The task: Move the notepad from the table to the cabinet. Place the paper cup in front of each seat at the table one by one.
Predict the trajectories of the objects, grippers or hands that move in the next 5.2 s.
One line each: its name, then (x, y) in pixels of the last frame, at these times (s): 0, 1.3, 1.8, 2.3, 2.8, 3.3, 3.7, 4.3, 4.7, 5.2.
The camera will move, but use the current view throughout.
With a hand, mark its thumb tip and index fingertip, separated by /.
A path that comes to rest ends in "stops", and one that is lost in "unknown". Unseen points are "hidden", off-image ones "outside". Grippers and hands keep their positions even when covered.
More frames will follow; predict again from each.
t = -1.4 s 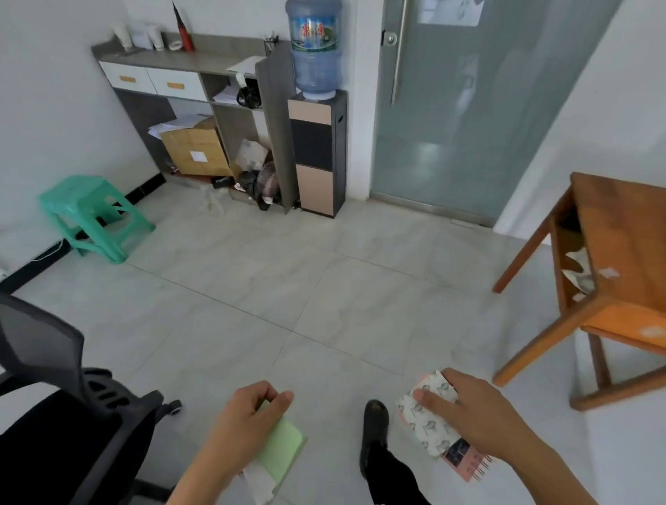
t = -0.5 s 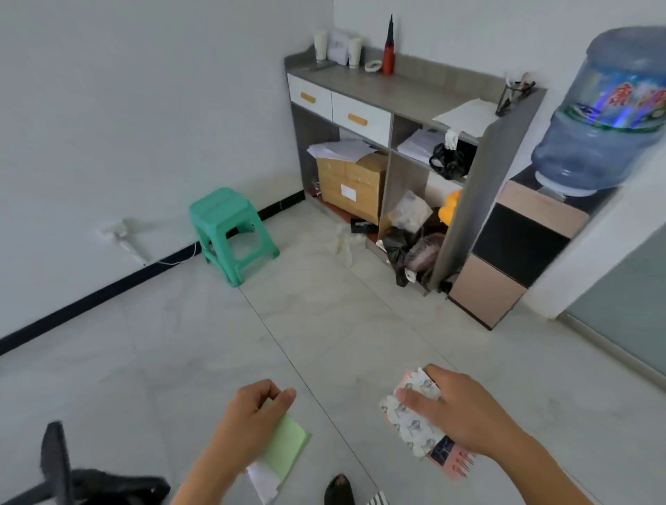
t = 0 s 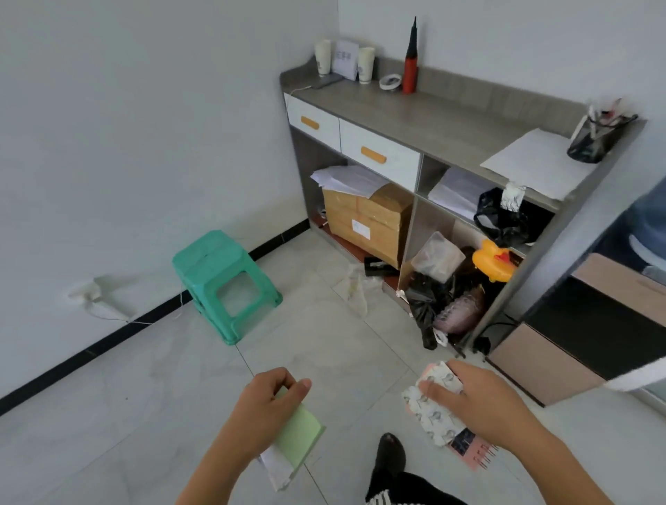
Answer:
green notepad: (292, 444) (332, 119) (402, 95) (423, 95) stops
patterned and pink notepad bundle: (447, 414) (388, 107) (412, 105) (431, 106) (436, 102) stops
stack of paper cups: (365, 65) (365, 65) (365, 65) (365, 65) (365, 65) (365, 65) (365, 65) (365, 57) (369, 48) (347, 109)
left hand: (309, 375)/(294, 401) (344, 101)/(336, 102) (394, 84)/(402, 75) (416, 89)/(424, 82) (401, 104)/(408, 105) (404, 101)/(411, 98) (368, 47)/(364, 38) (367, 63)/(364, 54) (371, 47)/(374, 38) (343, 117)/(364, 103)
right hand: (419, 380)/(443, 394) (384, 92)/(389, 102) (414, 93)/(415, 103) (438, 95)/(437, 101) (429, 101)/(445, 101) (428, 100)/(440, 97) (397, 82)/(400, 80) (375, 91)/(378, 89) (378, 80)/(382, 84) (345, 132)/(352, 135)

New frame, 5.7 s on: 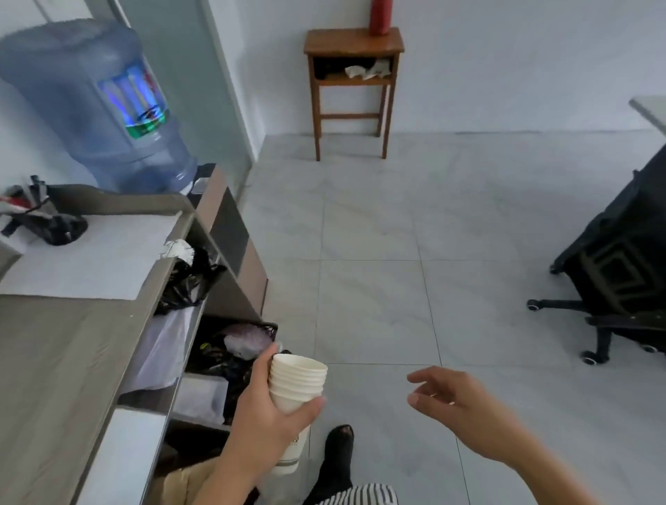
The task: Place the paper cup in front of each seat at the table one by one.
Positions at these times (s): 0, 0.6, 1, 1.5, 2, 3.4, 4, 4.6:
stack of paper cups: (295, 404) (535, 286) outside outside outside outside outside outside
left hand: (327, 405)/(284, 342) (564, 301)/(552, 263) outside outside outside outside outside outside
right hand: (407, 398)/(406, 386) (627, 350)/(624, 347) outside outside outside outside outside outside

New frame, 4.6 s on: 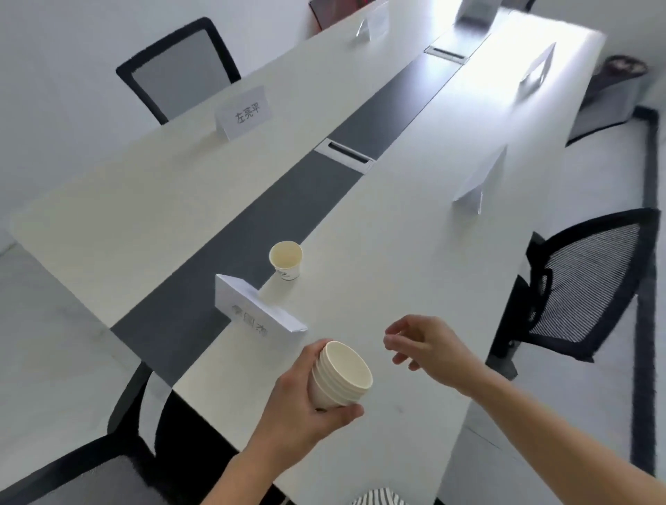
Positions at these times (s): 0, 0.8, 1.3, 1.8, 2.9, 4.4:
stack of paper cups: (338, 377) outside outside outside outside (548, 129)
white paper cup: hidden hidden outside outside outside (460, 105)
left hand: (364, 412)/(340, 349) outside outside outside outside (558, 117)/(529, 133)
right hand: (386, 338)/(388, 340) outside outside outside outside (427, 125)/(428, 129)

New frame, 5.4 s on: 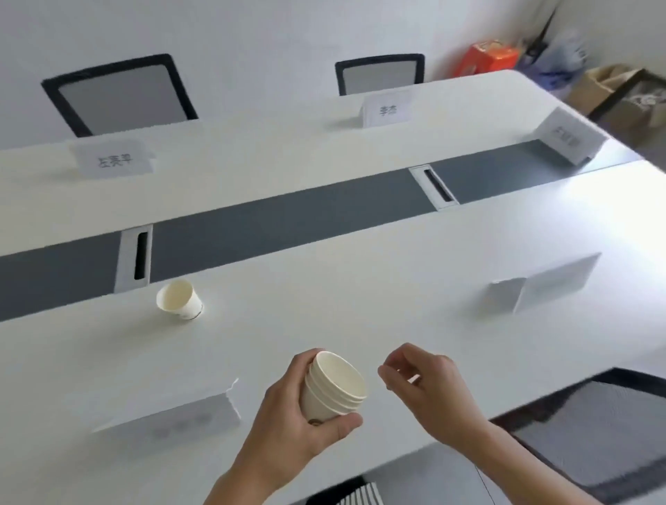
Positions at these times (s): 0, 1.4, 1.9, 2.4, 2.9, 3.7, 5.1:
stack of paper cups: (332, 389) outside outside outside outside outside outside
white paper cup: hidden outside outside outside outside (597, 186) (515, 221)
left hand: (362, 422)/(335, 364) outside outside outside outside outside outside
right hand: (380, 370)/(386, 380) outside outside outside outside (602, 170)/(599, 172) outside

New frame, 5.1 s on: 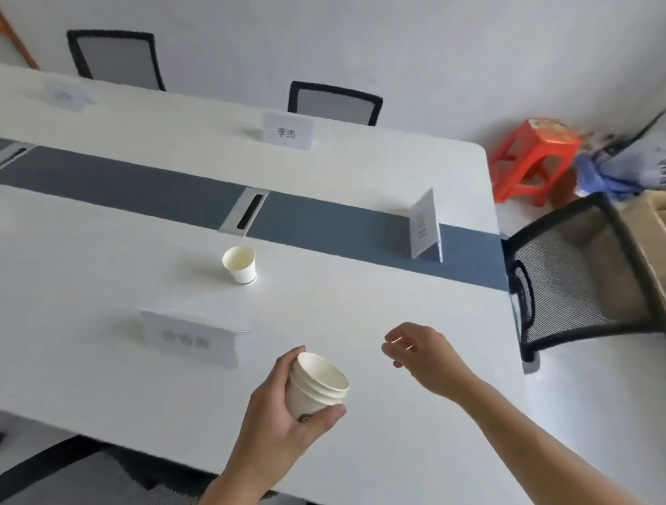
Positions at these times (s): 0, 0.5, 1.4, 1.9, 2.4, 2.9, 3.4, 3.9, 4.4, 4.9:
stack of paper cups: (315, 388) outside outside outside outside outside (656, 120) (581, 88) (528, 92) (519, 123)
white paper cup: hidden hidden hidden hidden hidden outside (649, 99) (561, 83) (478, 89) (430, 133)
left hand: (344, 416)/(313, 352) outside outside outside outside outside outside/(639, 113) (587, 87)/(568, 82) (531, 87)/(517, 95) (519, 110)/(507, 135)
right hand: (385, 346)/(385, 348) outside outside outside outside outside (647, 89)/(656, 86) (556, 74)/(564, 71) (471, 82)/(476, 77) (423, 121)/(423, 122)

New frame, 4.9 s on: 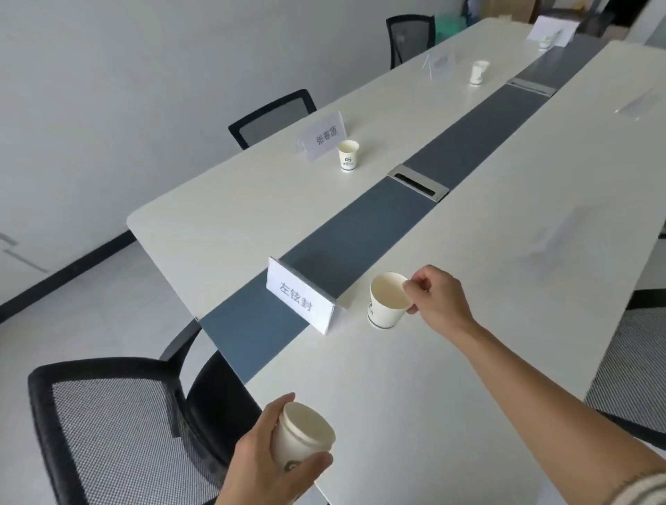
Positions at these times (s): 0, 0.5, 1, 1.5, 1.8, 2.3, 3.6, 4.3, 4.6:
stack of paper cups: (302, 438) (276, 356) (279, 352) (273, 372) (354, 394) outside outside outside outside
white paper cup: (389, 300) (347, 254) (347, 255) (347, 255) (347, 255) (347, 255) hidden hidden hidden
left hand: (327, 469)/(300, 395) (294, 365)/(277, 336) (297, 361)/(281, 334) (294, 387)/(277, 347) (375, 425)/(353, 366) outside outside outside outside
right hand: (409, 287)/(412, 293) (359, 248)/(360, 250) (310, 307)/(320, 288) (315, 299)/(330, 279) (388, 353)/(388, 347) outside outside outside outside

